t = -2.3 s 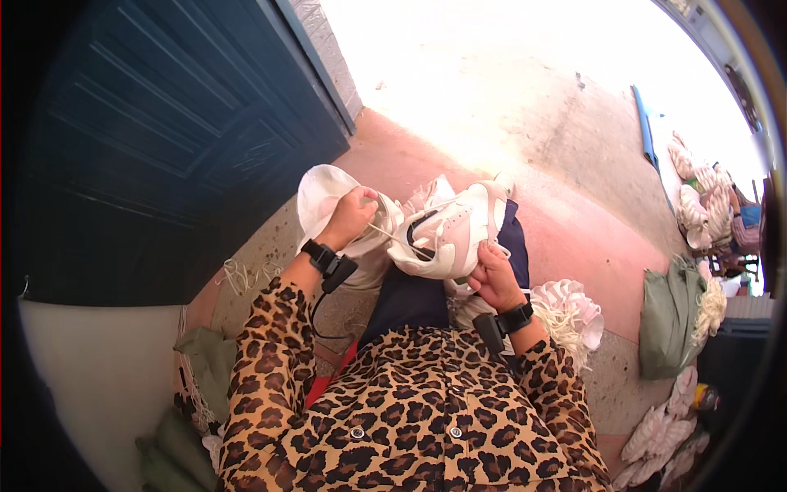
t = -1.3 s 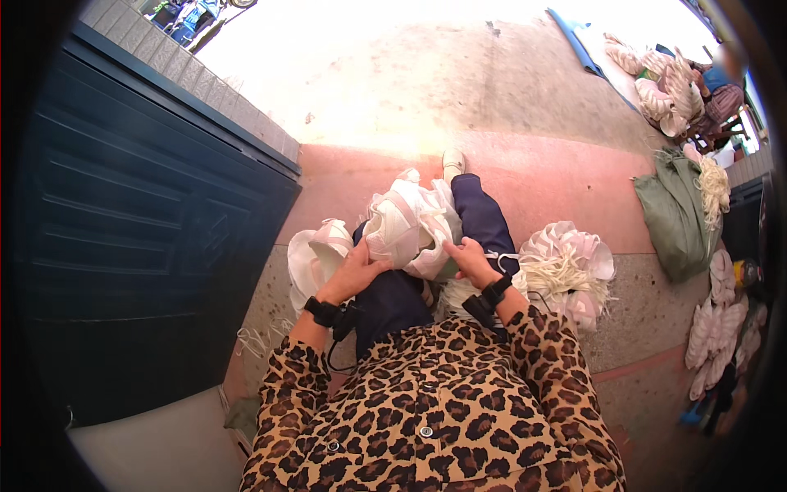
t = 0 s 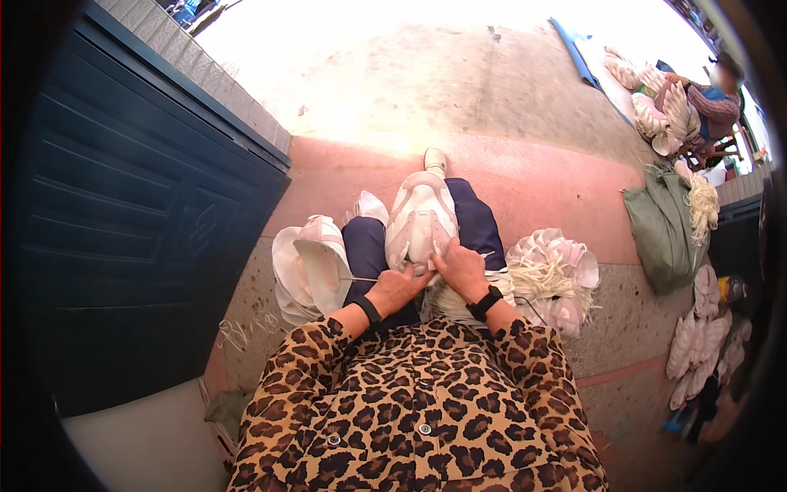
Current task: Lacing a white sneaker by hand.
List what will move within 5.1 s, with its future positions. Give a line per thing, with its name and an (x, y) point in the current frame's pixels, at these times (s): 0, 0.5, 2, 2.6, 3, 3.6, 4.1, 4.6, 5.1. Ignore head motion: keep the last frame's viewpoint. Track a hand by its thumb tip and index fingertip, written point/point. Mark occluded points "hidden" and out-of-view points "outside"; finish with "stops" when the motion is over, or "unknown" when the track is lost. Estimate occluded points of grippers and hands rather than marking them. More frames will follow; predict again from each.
white shoelace: hidden hidden (438, 266) (445, 229) (429, 215) (426, 216) (424, 213) (417, 213) (388, 213)
left hand: (414, 280)/(436, 267) (417, 278)/(425, 262) (443, 278)/(435, 289) (413, 226)/(412, 223) (425, 221)/(413, 213) (426, 217)/(417, 217) (420, 217)/(417, 208) (313, 180)/(313, 176) (113, 246)/(116, 257)
right hand: (436, 254)/(455, 252) (450, 257)/(459, 256) (450, 263)/(444, 268) (451, 228)/(442, 233) (439, 217)/(439, 216) (435, 215)/(432, 220) (431, 213)/(429, 209) (466, 242)/(468, 234) (673, 265)/(670, 260)

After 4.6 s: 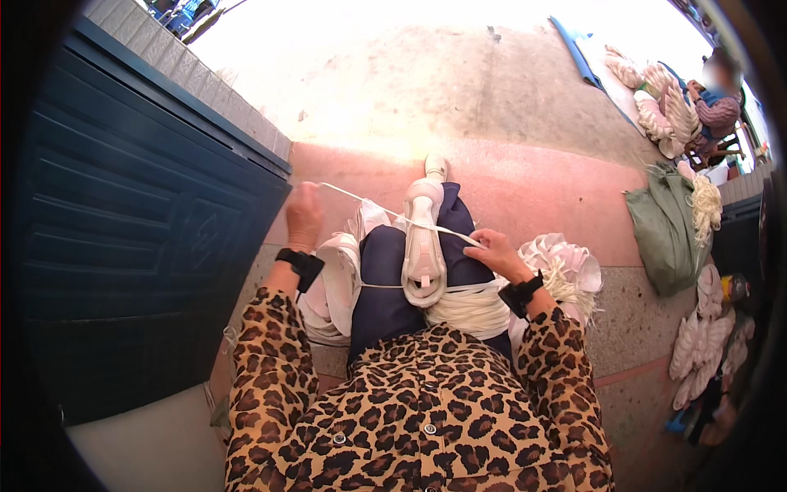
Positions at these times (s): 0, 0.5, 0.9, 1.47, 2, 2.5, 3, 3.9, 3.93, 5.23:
white shoelace: (418, 224) (388, 231) (404, 228) (425, 228) stops
left hand: (314, 191)/(313, 188) (116, 258)/(119, 270) (266, 223)/(265, 215) (408, 239)/(410, 235) (403, 233)/(406, 231) (400, 231)/(397, 232) (402, 227)/(400, 231) (411, 243)/(404, 237) (410, 243)/(404, 237) (409, 241)/(411, 231)
right hand: (468, 252)/(470, 243) (675, 272)/(672, 267) (658, 233)/(654, 222) (460, 246)/(456, 238) (448, 233)/(447, 234) (442, 230)/(446, 235) (441, 232)/(438, 235) (440, 238)/(443, 237) (441, 239)/(443, 237) (401, 299)/(398, 294)

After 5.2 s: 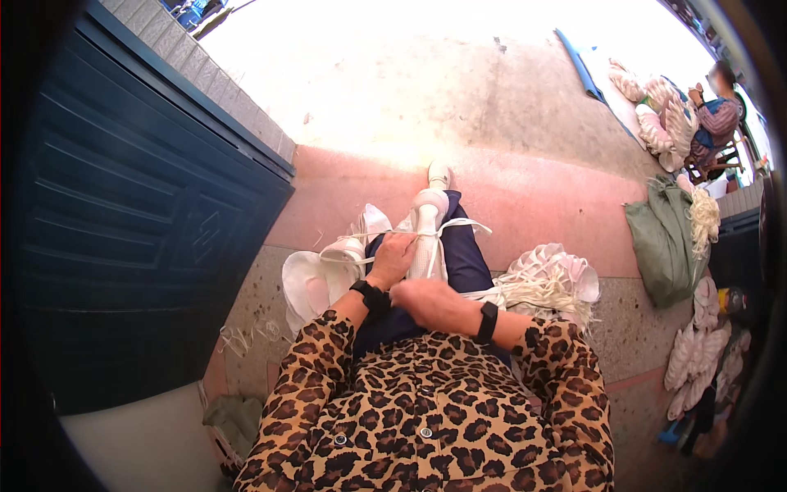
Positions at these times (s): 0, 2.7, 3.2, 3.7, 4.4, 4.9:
white shoelace: (433, 236) (492, 197) (455, 241) (433, 239) (435, 240) (432, 253)
left hand: (414, 246)/(416, 237) (402, 243)/(400, 239) (416, 227)/(413, 227) (416, 232)/(416, 229) (416, 230)/(416, 222) (424, 233)/(424, 222)

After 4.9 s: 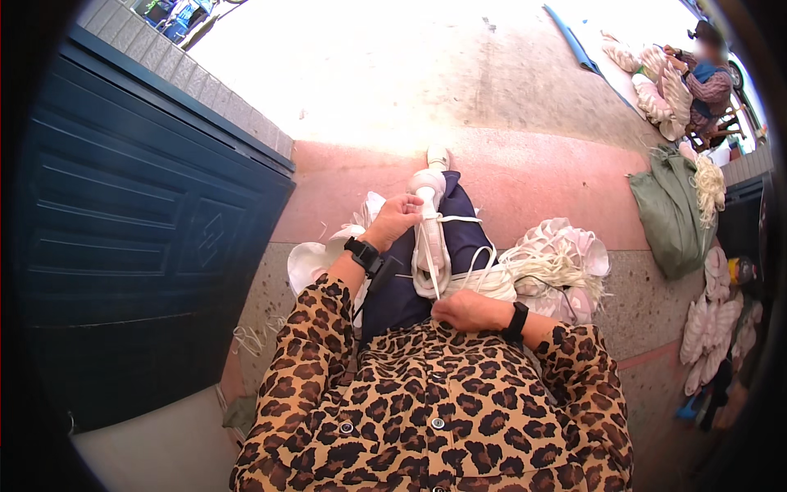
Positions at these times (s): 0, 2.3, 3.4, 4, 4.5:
white shoelace: (433, 234) (415, 217) (424, 219) (427, 216) (431, 215)
left hand: (423, 215)/(423, 203) (308, 152)/(313, 166) (410, 233)/(413, 236) (414, 228)/(415, 231) (427, 231)/(419, 232)

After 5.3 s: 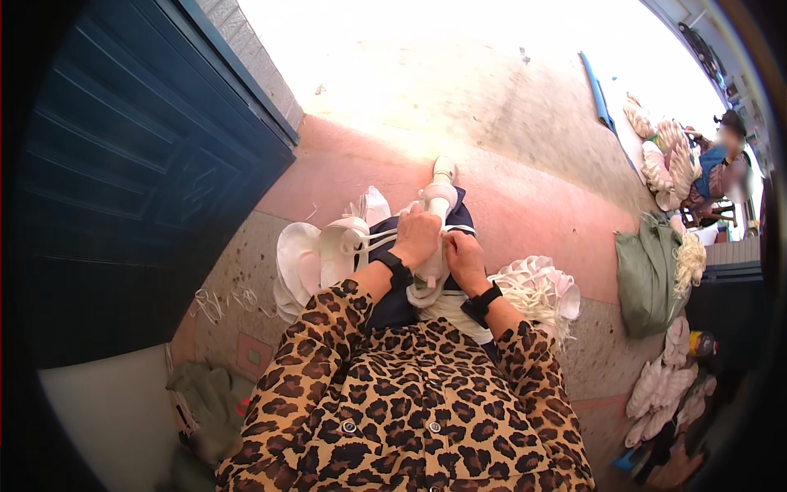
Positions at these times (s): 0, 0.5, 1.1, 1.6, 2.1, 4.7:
white shoelace: (443, 230) (452, 220) (495, 242) (451, 240) (441, 239) (499, 238)
left hand: (438, 232)/(433, 228) (447, 222)/(441, 219) (424, 213)/(421, 211) (443, 235)/(439, 230) (437, 218)/(439, 212) (453, 227)/(453, 222)
right hand: (450, 241)/(448, 239) (452, 241)/(450, 239) (720, 249)/(717, 242) (451, 248)/(450, 235) (446, 251)/(449, 255) unknown

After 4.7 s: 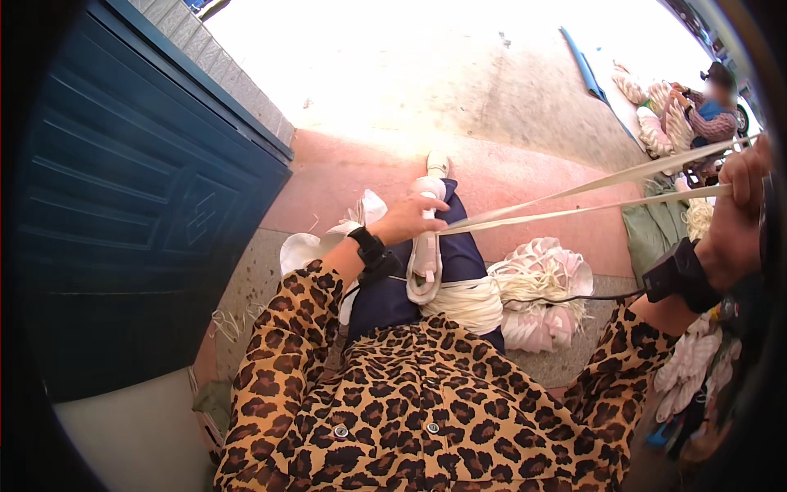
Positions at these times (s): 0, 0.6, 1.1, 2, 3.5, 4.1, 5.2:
white shoelace: (473, 224) (416, 228) (419, 229) (416, 226) (448, 222) (436, 247) (426, 237)
left hand: (442, 219)/(442, 214) (218, 186)/(219, 192) (399, 232)/(401, 239) (414, 239)/(409, 244) (440, 219)/(435, 213) (403, 244)/(403, 241) (416, 235)/(415, 235)

